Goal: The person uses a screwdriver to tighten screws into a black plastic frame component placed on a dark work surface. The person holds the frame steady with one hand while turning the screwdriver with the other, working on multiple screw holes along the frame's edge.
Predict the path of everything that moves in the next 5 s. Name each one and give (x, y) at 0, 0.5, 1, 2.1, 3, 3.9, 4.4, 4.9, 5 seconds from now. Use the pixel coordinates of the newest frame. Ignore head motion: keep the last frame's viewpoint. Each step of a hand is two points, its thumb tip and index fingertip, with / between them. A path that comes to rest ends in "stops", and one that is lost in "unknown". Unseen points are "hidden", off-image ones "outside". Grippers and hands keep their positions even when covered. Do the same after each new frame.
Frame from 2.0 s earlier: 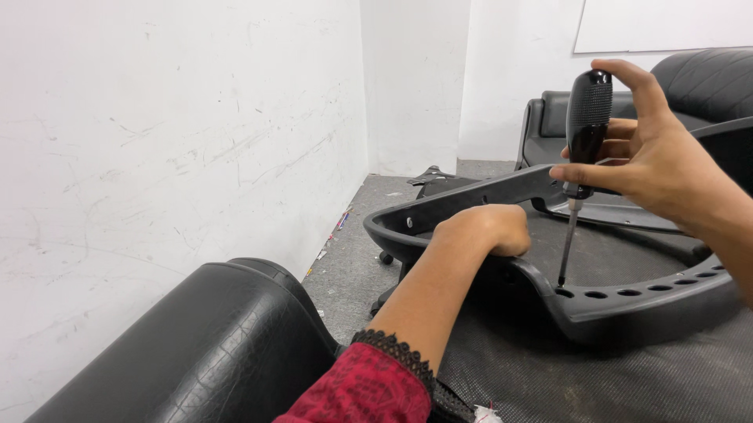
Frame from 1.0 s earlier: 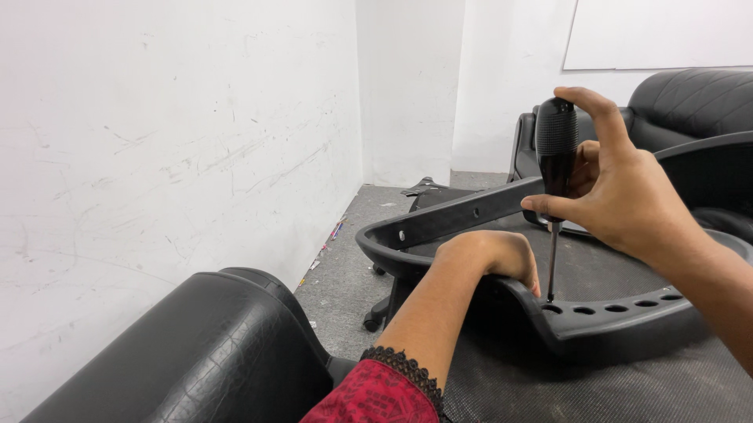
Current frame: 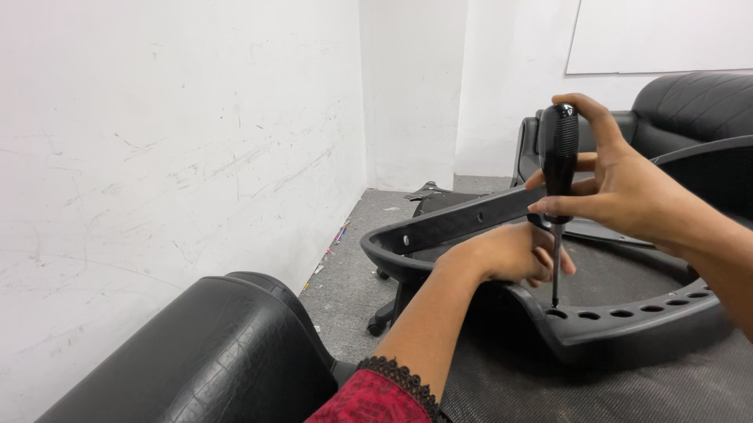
black-handled screwdriver: (558, 183) (552, 185) (560, 184) (569, 184) (574, 183) (570, 185) stops
left hand: (547, 271)/(573, 275) (539, 272)/(563, 252) (537, 269)/(559, 252) (526, 268)/(541, 254) (528, 266)/(541, 252) stops
right hand: (535, 207)/(562, 99) (528, 174)/(558, 110) (550, 174)/(562, 107) (551, 156)/(579, 113) (569, 133)/(578, 115) (576, 116)/(572, 99) (554, 130)/(565, 115) (558, 124)/(563, 111) (549, 127)/(565, 114)

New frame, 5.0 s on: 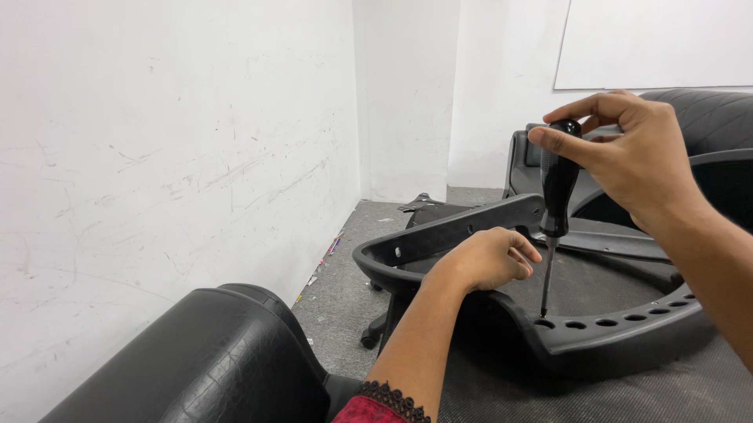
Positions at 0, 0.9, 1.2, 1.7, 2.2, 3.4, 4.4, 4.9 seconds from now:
right hand: (540, 142)/(555, 130) (542, 134)/(551, 124) (553, 132)/(549, 123) (542, 136)/(558, 128) (552, 130)/(549, 123) (547, 129)/(545, 124) (570, 123)/(576, 122) (557, 122)/(574, 124)

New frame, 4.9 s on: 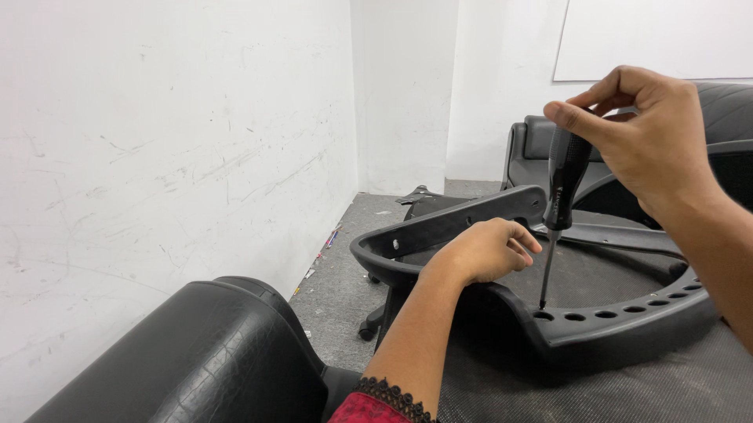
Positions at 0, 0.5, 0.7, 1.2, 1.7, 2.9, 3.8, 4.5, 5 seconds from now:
right hand: (557, 112)/(574, 115) (558, 111)/(569, 110) (554, 114)/(572, 114) (549, 116)/(574, 114) (558, 108)/(554, 113) (578, 106)/(567, 115) (559, 111)/(576, 110) (564, 114)/(590, 107) (556, 117)/(578, 114)

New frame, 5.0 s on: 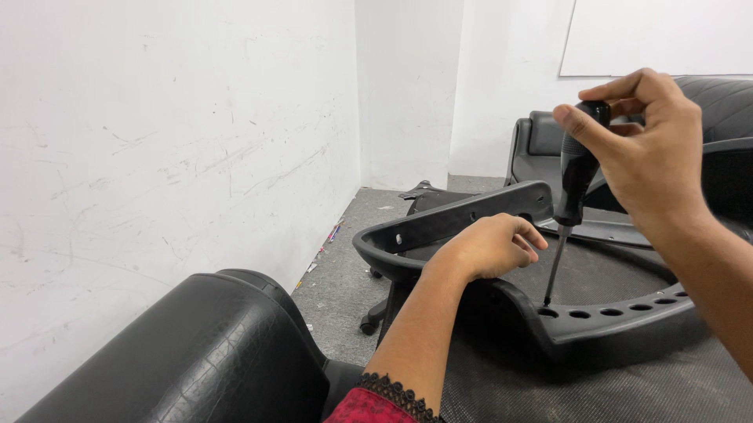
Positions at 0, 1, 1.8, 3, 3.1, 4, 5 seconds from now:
right hand: (566, 113)/(588, 110) (602, 98)/(580, 109) (572, 119)/(584, 106) (563, 122)/(573, 112) (566, 124)/(570, 112) (576, 117)/(558, 111) (574, 124)/(578, 118)

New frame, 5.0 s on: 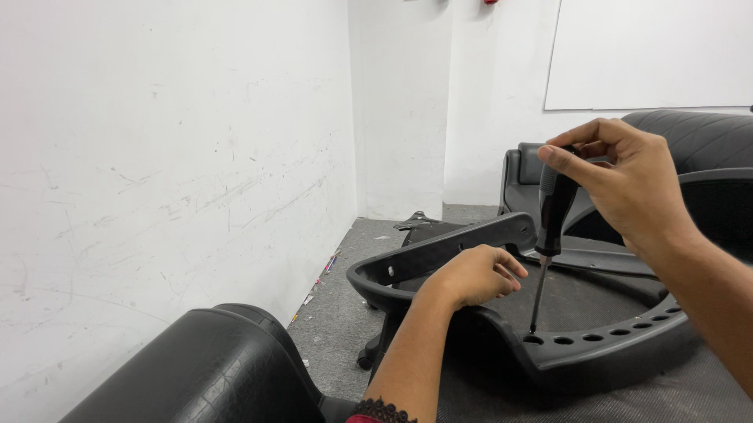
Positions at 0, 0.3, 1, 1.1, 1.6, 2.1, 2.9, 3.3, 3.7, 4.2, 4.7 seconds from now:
right hand: (549, 159)/(553, 152) (564, 147)/(543, 152) (548, 154)/(547, 153) (539, 162)/(549, 157) (544, 156)/(536, 145) (539, 161)/(542, 150) (551, 154)/(549, 150) (539, 164)/(563, 152) (551, 166)/(551, 149) (542, 163)/(550, 153) (552, 158)/(549, 154)

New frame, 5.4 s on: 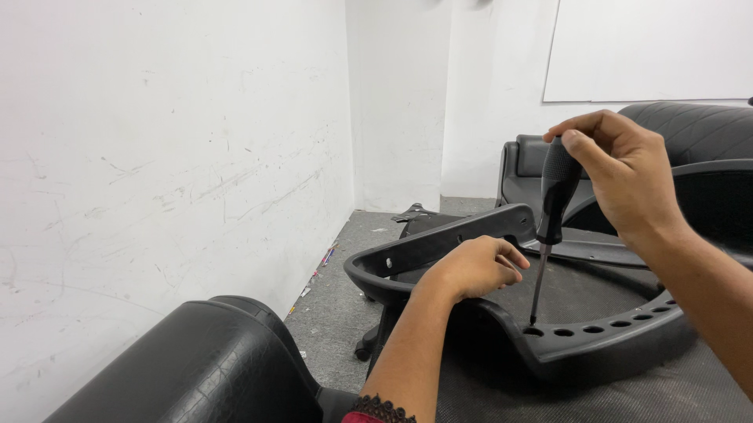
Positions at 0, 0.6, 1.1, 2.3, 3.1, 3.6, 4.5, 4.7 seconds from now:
black-handled screwdriver: (554, 207) (554, 208) (557, 207) (557, 208) (552, 208) (546, 205) (547, 206) (538, 206)
right hand: (562, 136)/(552, 139) (559, 136)/(550, 140) (576, 130)/(550, 139) (564, 135)/(558, 139) (558, 139)/(546, 141) (547, 135)/(543, 132) (554, 129)/(538, 139) (553, 136)/(536, 135)

